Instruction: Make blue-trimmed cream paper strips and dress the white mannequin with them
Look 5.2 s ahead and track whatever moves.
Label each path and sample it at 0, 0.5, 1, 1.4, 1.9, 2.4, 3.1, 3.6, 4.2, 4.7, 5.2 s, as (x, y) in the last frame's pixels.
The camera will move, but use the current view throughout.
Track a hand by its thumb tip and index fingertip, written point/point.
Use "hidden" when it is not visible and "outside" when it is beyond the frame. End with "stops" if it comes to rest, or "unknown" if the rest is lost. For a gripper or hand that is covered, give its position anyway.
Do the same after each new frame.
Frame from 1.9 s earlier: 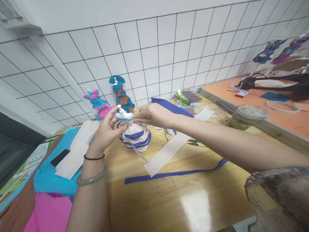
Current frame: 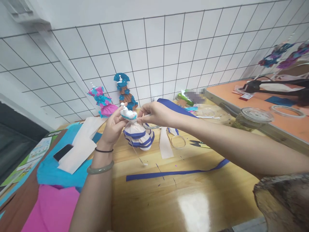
white mannequin in blue-trimmed cream skirt: (137, 130) (136, 131) (133, 142) (130, 147) (130, 152) (135, 129) (136, 129) (134, 127) stops
left hand: (131, 120)/(127, 103) (129, 122)/(126, 103) (127, 122)/(131, 109) (131, 128)/(135, 110) (135, 123)/(135, 107) (125, 115)/(123, 109) (135, 115)/(131, 104) (130, 116)/(126, 104) (131, 116)/(128, 105) (130, 117)/(127, 103) (129, 116)/(121, 100)
right hand: (138, 122)/(138, 119) (140, 124)/(133, 120) (135, 138)/(127, 138) (134, 142)/(122, 144) (136, 145)/(122, 146) (139, 122)/(133, 119) (140, 122)/(135, 121) (139, 121)/(139, 122) (140, 124)/(133, 121) (142, 120)/(139, 123) (139, 123)/(133, 124)

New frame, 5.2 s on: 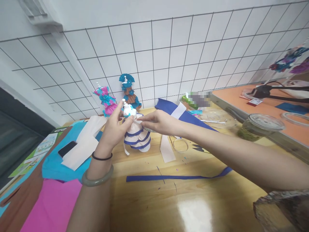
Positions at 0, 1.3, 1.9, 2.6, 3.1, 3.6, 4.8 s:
white mannequin in blue-trimmed cream skirt: (136, 129) (129, 133) (130, 133) (134, 132) stops
left hand: (132, 117)/(125, 101) (126, 124)/(121, 123) unknown
right hand: (142, 125)/(136, 125) (136, 126)/(138, 128) (134, 123)/(139, 123) (140, 121)/(144, 123) (150, 118)/(147, 115) (142, 118)/(148, 114) (147, 125)/(155, 124)

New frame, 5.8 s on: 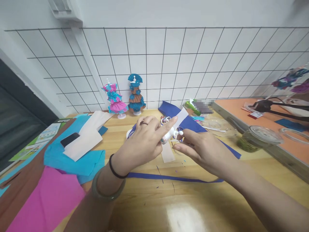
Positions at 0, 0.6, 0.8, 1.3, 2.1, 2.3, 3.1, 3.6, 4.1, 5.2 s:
white mannequin in blue-trimmed cream skirt: (152, 132) (160, 142) (162, 143) (163, 133) (171, 120) (165, 115) (156, 108) (150, 108) (148, 100) (144, 94)
roll of white double-sided tape: hidden (193, 157) (193, 157) (199, 155) (201, 145) (192, 143) (173, 137) (167, 137) (163, 140) (155, 139)
left hand: (158, 139)/(177, 120) (162, 135)/(172, 118) (162, 133)/(172, 119) (166, 141)/(173, 138) (178, 130)/(177, 137) (173, 125)/(178, 135) (168, 121)/(171, 124) (163, 120)/(162, 119) (161, 117)/(159, 120) (159, 116)/(154, 121)
right hand: (174, 145)/(182, 144) (185, 134)/(190, 153) (185, 136)/(190, 154) (188, 125)/(186, 144) (203, 117)/(196, 133) (199, 115)/(188, 128) (186, 115)/(176, 122) (178, 118)/(170, 122) (178, 120)/(174, 130) (177, 105)/(171, 114)

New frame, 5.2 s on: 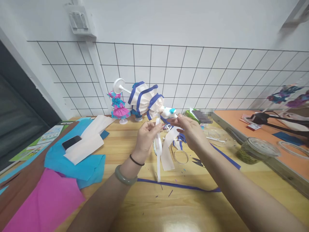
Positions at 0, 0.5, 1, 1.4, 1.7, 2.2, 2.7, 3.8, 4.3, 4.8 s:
white mannequin in blue-trimmed cream skirt: (148, 103) (141, 116) (134, 109) (143, 111) (146, 113) (146, 112) (143, 114) stops
roll of white double-sided tape: (157, 145) (165, 148) (160, 150) (155, 152) (155, 147) (155, 149) (159, 140) (158, 150) (158, 149) (155, 149)
left hand: (162, 124)/(156, 128) (156, 121)/(158, 124) unknown
right hand: (179, 114)/(172, 123) (163, 105)/(169, 114) (162, 105)/(162, 116) (172, 113)/(171, 124) (172, 116)/(172, 127) (172, 116)/(171, 127) (171, 117)/(170, 127) (173, 113)/(171, 123) (172, 113)/(169, 123) (171, 113)/(169, 123)

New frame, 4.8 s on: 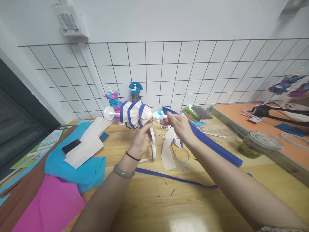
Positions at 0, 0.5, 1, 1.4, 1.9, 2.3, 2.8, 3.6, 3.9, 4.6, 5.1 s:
white mannequin in blue-trimmed cream skirt: (138, 114) (137, 113) (141, 121) (146, 128) (146, 126) stops
roll of white double-sided tape: (154, 150) (150, 151) (155, 155) (159, 160) stops
yellow and black thread snips: hidden hidden hidden hidden (207, 162) (205, 157) (165, 133) (162, 135) (162, 135) (186, 142) (203, 159)
left hand: (154, 124)/(154, 123) (152, 121)/(151, 119) (156, 127)/(152, 129) (156, 134)/(156, 134) (152, 130)/(156, 132) (151, 130)/(153, 132) (152, 136)/(153, 134) (153, 137)/(154, 135) (154, 137)/(154, 135) (152, 135)/(154, 133) (151, 130)/(154, 133)
right hand: (168, 112)/(167, 122) (166, 115)/(163, 127) (164, 118)/(163, 129) (169, 123)/(166, 133) (208, 160)/(203, 159) (210, 157)/(202, 154) (166, 134)/(164, 129) (163, 135)/(158, 131) (164, 134)/(159, 131) (185, 142)/(184, 136) (198, 161)/(194, 157)

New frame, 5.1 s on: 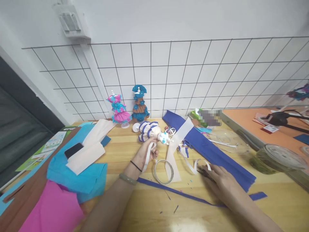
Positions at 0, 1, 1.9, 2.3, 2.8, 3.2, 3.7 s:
white mannequin in blue-trimmed cream skirt: (151, 132) (140, 129) (131, 127) stops
roll of white double-sided tape: (163, 172) (158, 168) (154, 176) (153, 174) (155, 169) (170, 165) (191, 175)
yellow and black thread snips: (209, 169) (220, 181) stops
left hand: (154, 138)/(158, 142) (153, 134)/(155, 129) (166, 143)/(174, 146) (162, 140)/(169, 143) (157, 135)/(166, 139) (156, 135)/(168, 140) (191, 182)/(201, 176)
right hand: (204, 176)/(200, 169) (159, 119)/(158, 122) (125, 107)/(124, 107) (131, 108)/(128, 98) (166, 157)/(162, 156) (176, 167)/(173, 168) (189, 174)/(188, 170)

